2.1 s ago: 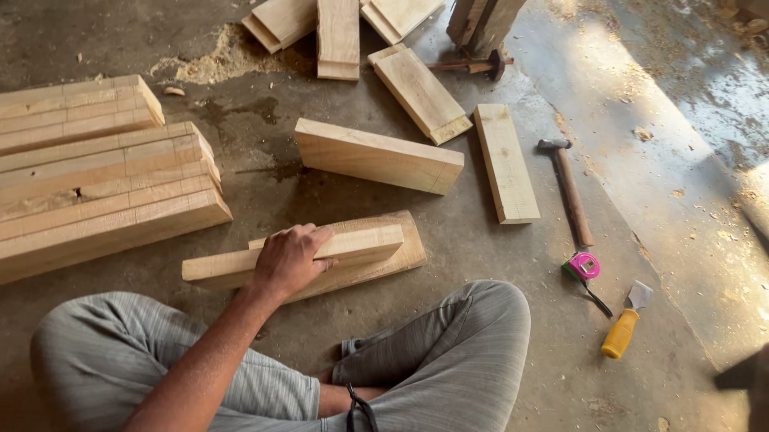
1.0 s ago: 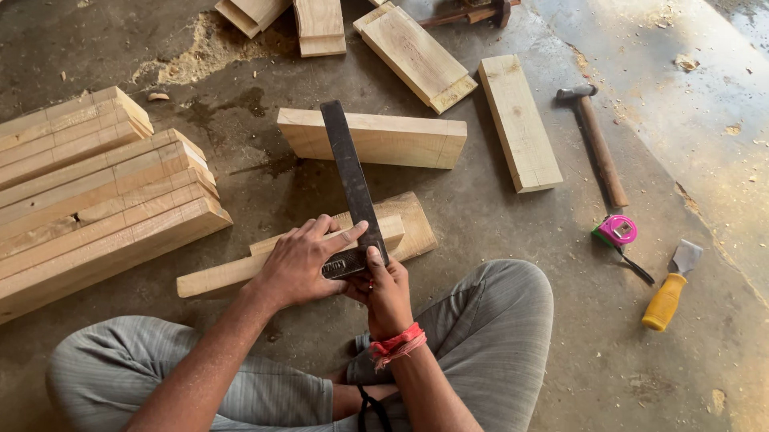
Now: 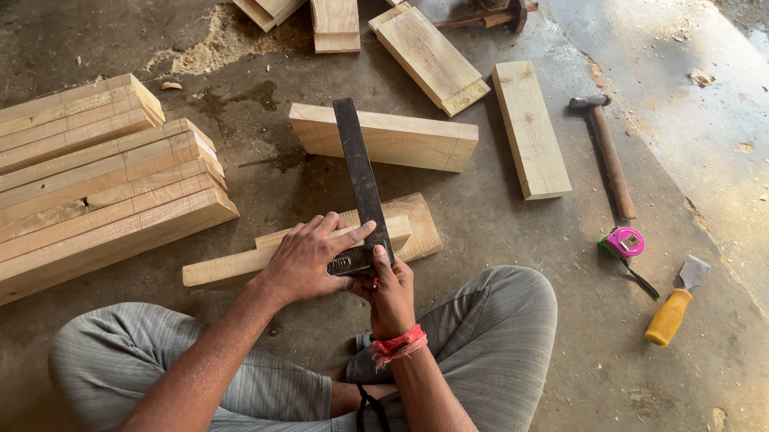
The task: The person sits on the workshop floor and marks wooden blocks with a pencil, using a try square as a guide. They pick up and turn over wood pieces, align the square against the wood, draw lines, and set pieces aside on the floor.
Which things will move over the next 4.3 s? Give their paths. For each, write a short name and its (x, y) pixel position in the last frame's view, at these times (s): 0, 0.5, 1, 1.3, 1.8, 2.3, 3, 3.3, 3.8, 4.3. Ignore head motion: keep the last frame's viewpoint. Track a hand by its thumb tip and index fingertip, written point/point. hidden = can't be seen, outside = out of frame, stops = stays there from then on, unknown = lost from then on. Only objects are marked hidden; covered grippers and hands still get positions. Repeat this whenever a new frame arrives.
red pencil: (374, 283) (375, 282) (428, 274) (421, 265) (403, 273) (404, 272) (407, 273) (407, 272) (418, 238) (426, 267)
right hand: (381, 249)/(360, 254) (384, 246)/(361, 255) (416, 267)/(413, 256) (409, 253)/(408, 244) (389, 255)/(387, 241) (389, 254)/(387, 240) (391, 254)/(390, 241) (392, 254)/(389, 242) (414, 229)/(404, 225) (419, 266)/(412, 270)

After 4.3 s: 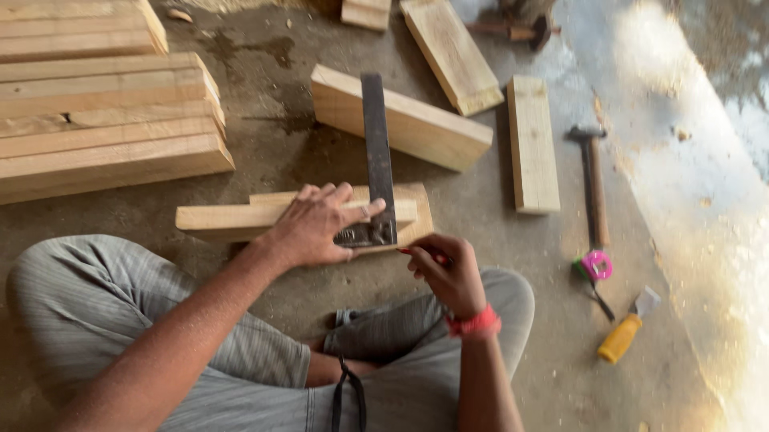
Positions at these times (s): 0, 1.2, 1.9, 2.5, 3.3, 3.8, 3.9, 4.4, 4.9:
black metal try square: (380, 170) (227, 174) (228, 168) (225, 165) (228, 165) (227, 164) (228, 164) (226, 167) (265, 171)
red pencil: (424, 256) (300, 199) (305, 204) (304, 204) (310, 207) (221, 162) (191, 172) (188, 107) (300, 243)
plain rectangular wooden block: (296, 220) (310, 208) (310, 210) stops
left hand: (352, 259)/(382, 208) (264, 226)/(271, 226) (246, 211)/(261, 219) (245, 205)/(258, 214) (246, 202)/(262, 215) (248, 205)/(263, 212) (248, 203)/(265, 210) (246, 206)/(263, 211) (282, 232)/(302, 245)
right hand: (418, 253)/(410, 256) (294, 250)/(285, 198) (297, 249)/(285, 204) (295, 246)/(283, 203) (310, 242)/(289, 198) (215, 165)/(209, 172) (178, 175)/(182, 182) (179, 113)/(190, 119) (293, 275)/(283, 235)

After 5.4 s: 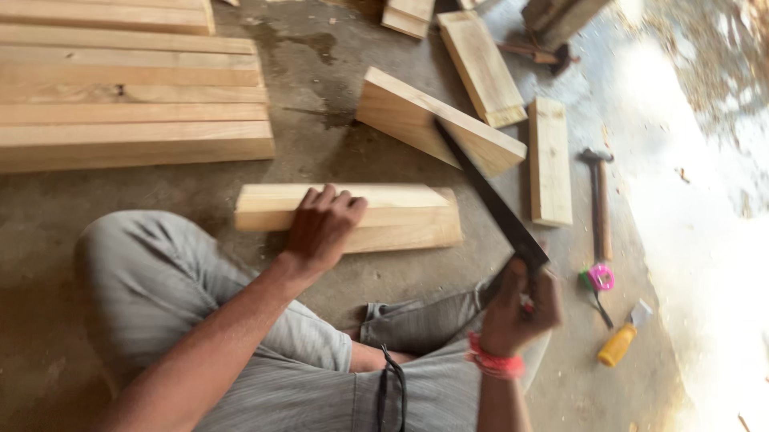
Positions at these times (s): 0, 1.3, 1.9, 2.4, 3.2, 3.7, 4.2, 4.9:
black metal try square: (505, 216) (400, 225) (400, 222) (399, 222) (402, 212) (402, 213) (401, 214) (333, 213)
red pencil: (527, 308) hidden hidden hidden (435, 212) (430, 243) (473, 254) hidden
plain rectangular wooden block: (341, 206) (345, 233) (342, 232) (342, 232) (340, 231) (337, 228) (334, 233) (356, 225)
left hand: (349, 210)/(353, 204) (383, 301)/(408, 228) (376, 296)/(406, 228) (375, 295)/(406, 229) (376, 291)/(407, 228) (375, 290)/(407, 227) (376, 266)/(398, 229) (326, 250)/(331, 254)
right hand: (522, 262)/(515, 276) (399, 274)/(396, 267) (399, 272)/(397, 266) (399, 274)/(396, 267) (430, 208)/(432, 199) (427, 242)/(425, 239) (467, 247)/(457, 240) (388, 267)/(384, 193)

